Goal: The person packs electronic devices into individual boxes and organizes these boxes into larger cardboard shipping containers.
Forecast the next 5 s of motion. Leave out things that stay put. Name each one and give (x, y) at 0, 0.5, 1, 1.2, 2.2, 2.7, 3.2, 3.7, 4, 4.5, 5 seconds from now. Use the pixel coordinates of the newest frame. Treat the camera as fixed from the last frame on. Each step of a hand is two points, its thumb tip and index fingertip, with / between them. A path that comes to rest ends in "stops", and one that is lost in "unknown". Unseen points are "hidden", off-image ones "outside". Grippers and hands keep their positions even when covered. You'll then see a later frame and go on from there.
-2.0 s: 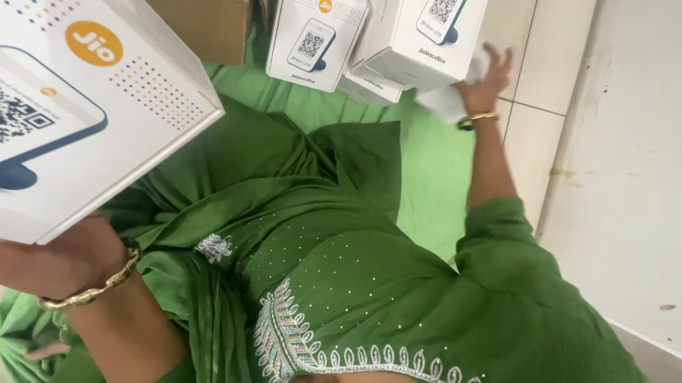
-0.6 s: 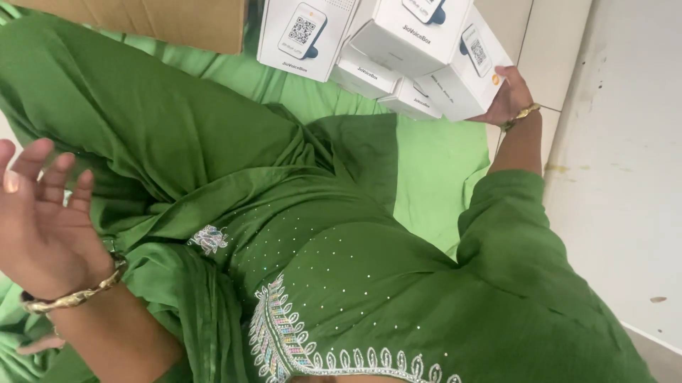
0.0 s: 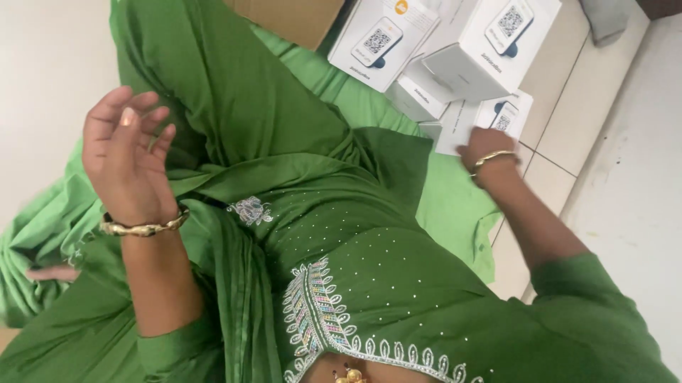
white JioVoiceBox box: (486, 122) (512, 142) stops
white JioVoiceBox box: (380, 43) (403, 61) outside outside hidden hidden hidden (543, 59) stops
white JioVoiceBox box: hidden hidden hidden hidden hidden hidden outside (21, 114) (61, 132) (89, 141) (111, 140)
left hand: (124, 118)/(117, 96) (98, 151)/(92, 130) (85, 145)/(78, 123) (83, 150)/(75, 129) (91, 107)/(25, 82) (99, 119)/(44, 91) (91, 111)/(35, 91) (85, 121)/(94, 124) (101, 143)/(113, 145) (96, 140)/(116, 137) (136, 141)/(99, 137)
right hand: (449, 153)/(474, 146) (389, 93)/outside (430, 27)/outside outside outside outside outside (129, 137)/(79, 120) (126, 102)/(156, 87) (149, 106)/(172, 102) unknown

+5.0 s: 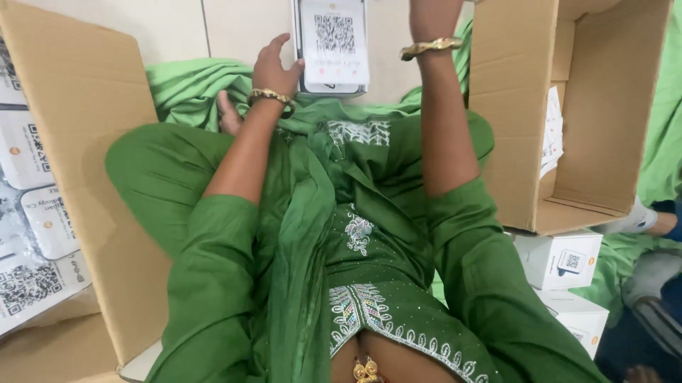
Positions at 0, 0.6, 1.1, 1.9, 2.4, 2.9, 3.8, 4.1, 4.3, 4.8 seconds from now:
white JioVoiceBox box: (330, 53) (351, 70) (351, 70) (352, 68) (361, 68) (290, 53) stops
QR code card: (335, 43) (420, 72) (555, 135) (552, 172) stops
plastic-wrapped QR speaker device: hidden (355, 71) (355, 71) (362, 68) (364, 76) (290, 179) (37, 296) (69, 270) (62, 269) (59, 269)
left hand: (301, 62)/(283, 33) (384, 90)/(391, 79) (531, 126)/(537, 93) (337, 122)/(320, 62) (339, 123)/(328, 59) (345, 126)/(295, 28) (49, 286)/(12, 293) (88, 267)/(49, 268) (84, 262)/(54, 266) (82, 268)/(24, 268)

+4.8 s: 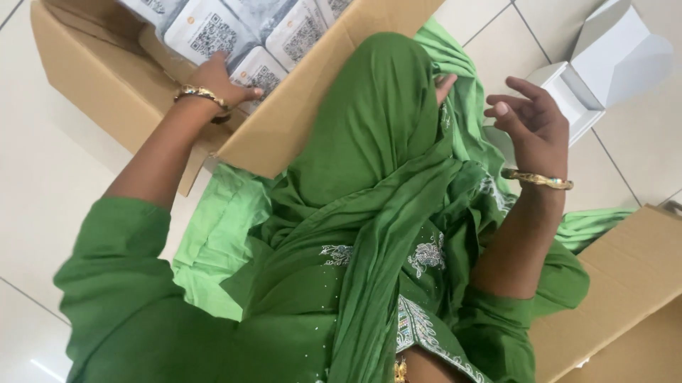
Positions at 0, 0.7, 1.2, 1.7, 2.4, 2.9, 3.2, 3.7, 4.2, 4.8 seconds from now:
white JioVoiceBox box: (563, 101) (563, 101) (550, 128) (584, 124) (521, 120) (520, 115) (530, 113) (563, 109) outside outside
left hand: (254, 93)/(220, 53) (525, 80)/(513, 74) (525, 119)/(559, 51) (509, 125)/(577, 72) (484, 114)/(491, 72) (461, 129)/(466, 106) (458, 122)/(506, 73) (474, 105)/(533, 87) (609, 333)/outside (498, 365)/outside
right hand: (500, 107)/(510, 83) (647, 126)/(590, 116) (637, 129)/(623, 108) (560, 152)/(622, 119) (508, 140)/(545, 137) (487, 162)/(497, 145) (489, 157)/(547, 134) (502, 155)/(566, 124) outside outside

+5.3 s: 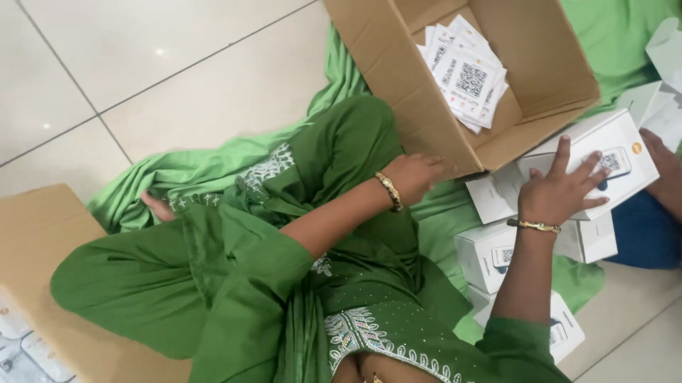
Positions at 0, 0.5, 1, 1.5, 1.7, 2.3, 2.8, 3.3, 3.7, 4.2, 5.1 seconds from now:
white JioVoiceBox box: (589, 166) (551, 130) (551, 155) stops
white JioVoiceBox box: hidden hidden hidden hidden hidden outside outside (195, 41) (175, 69) (136, 84) (177, 74)
QR code card: (469, 81) (469, 81) (440, 37) (455, 47) (450, 46) hidden hidden hidden hidden hidden hidden
left hand: (427, 186)/(452, 167) (334, 152)/(345, 126) (152, 152)/(144, 139) (180, 148)/(179, 137) (181, 150)/(176, 137) (149, 106)/(129, 87) (143, 109)/(130, 93) (156, 113)/(143, 98) (194, 109)/(185, 109) (150, 104)/(182, 140) (188, 119)/(158, 90)
right hand: (530, 176)/(567, 141) (489, 124)/(537, 92) (410, 21)/(427, 15) (404, 58)/(422, 31) (410, 40)/(417, 20) (148, 52)/(144, 21) (194, 5)/outside (198, 42)/outside (197, 74)/(226, 78) (215, 119)/(198, 91) (219, 11)/outside

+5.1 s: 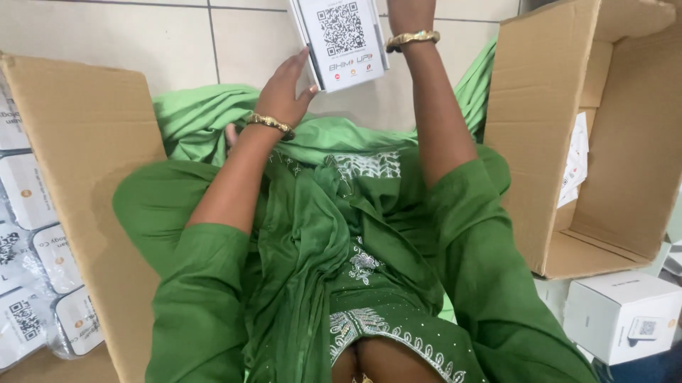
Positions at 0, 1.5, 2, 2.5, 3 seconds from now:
white JioVoiceBox box: (339, 45) (340, 69) (340, 58) (330, 47) (333, 52)
plastic-wrapped QR speaker device: hidden (340, 67) (341, 56) stops
left hand: (315, 89)/(305, 47) (439, 119)/(445, 75) (319, 107)/(294, 51) (324, 104)/(301, 42) (329, 104)/(304, 40)
right hand: outside (592, 160)/(621, 150) (345, 43)/(358, 20) (336, 15)/outside outside/(363, 2)

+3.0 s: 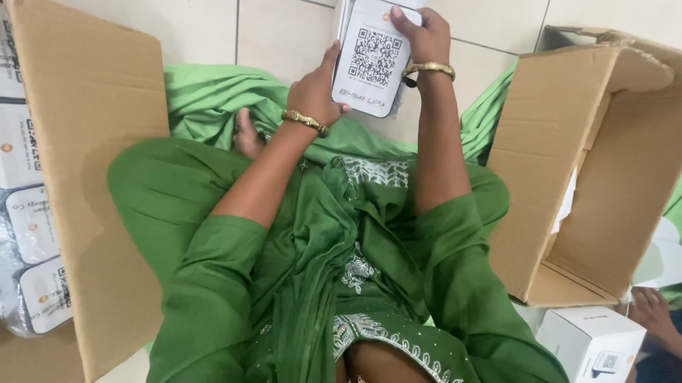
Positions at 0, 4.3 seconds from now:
white JioVoiceBox box: (368, 59) (226, 79)
right hand: (393, 9)/(399, 14) outside

